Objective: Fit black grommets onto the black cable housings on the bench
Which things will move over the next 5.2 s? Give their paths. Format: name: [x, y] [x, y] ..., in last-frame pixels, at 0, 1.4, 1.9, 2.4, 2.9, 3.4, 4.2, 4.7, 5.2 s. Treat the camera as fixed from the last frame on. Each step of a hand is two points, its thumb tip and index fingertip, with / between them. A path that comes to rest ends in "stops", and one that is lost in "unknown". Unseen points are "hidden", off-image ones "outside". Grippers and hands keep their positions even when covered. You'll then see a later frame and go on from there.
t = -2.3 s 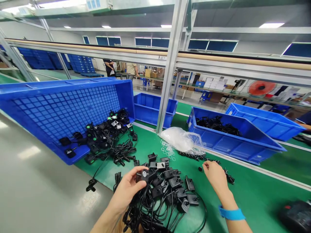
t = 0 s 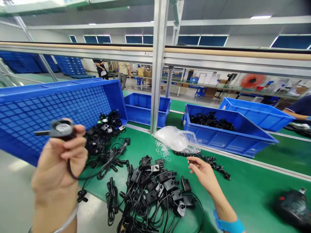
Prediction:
black cable housing with cord: [62, 129] [150, 181] [148, 162] hidden hidden hidden hidden hidden hidden
black cable housing with cord: [127, 141] [127, 141] [127, 141] [127, 141] [101, 134] [135, 176] hidden hidden [176, 168]
small black grommet: [190, 162] [155, 175] hidden hidden hidden hidden hidden hidden hidden
small black grommet: hidden hidden [205, 160] [190, 164] [176, 172] [142, 178] hidden hidden hidden
left hand: [70, 146]/[83, 132] [156, 185]/[155, 175] [148, 160]/[148, 152] [133, 138]/[130, 137] [97, 131]/[103, 124] [135, 171]/[139, 160] unknown
right hand: [189, 164]/[186, 161] [157, 173]/[161, 182] [209, 161]/[205, 162] [191, 162]/[192, 165] [176, 171]/[176, 173] [150, 186]/[142, 186] unknown

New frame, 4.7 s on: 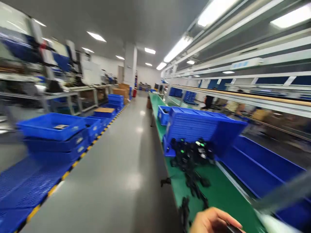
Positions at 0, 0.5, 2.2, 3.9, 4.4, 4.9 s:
black cable housing with cord: hidden hidden [241, 232] outside outside [230, 224]
left hand: outside/[240, 228] [224, 209]/[226, 214] outside unknown

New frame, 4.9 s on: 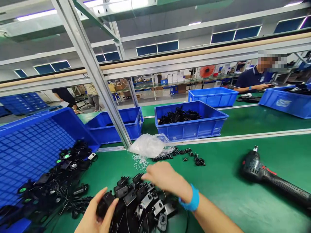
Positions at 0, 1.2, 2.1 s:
black cable housing with cord: [82, 190] [84, 196] [107, 230]
small black grommet: hidden [138, 176] [111, 222]
left hand: [115, 197]/[106, 187] [87, 193]/[85, 184] outside/[111, 212]
right hand: [144, 178]/[152, 178] [139, 178]/[136, 174] [117, 219]/[111, 222]

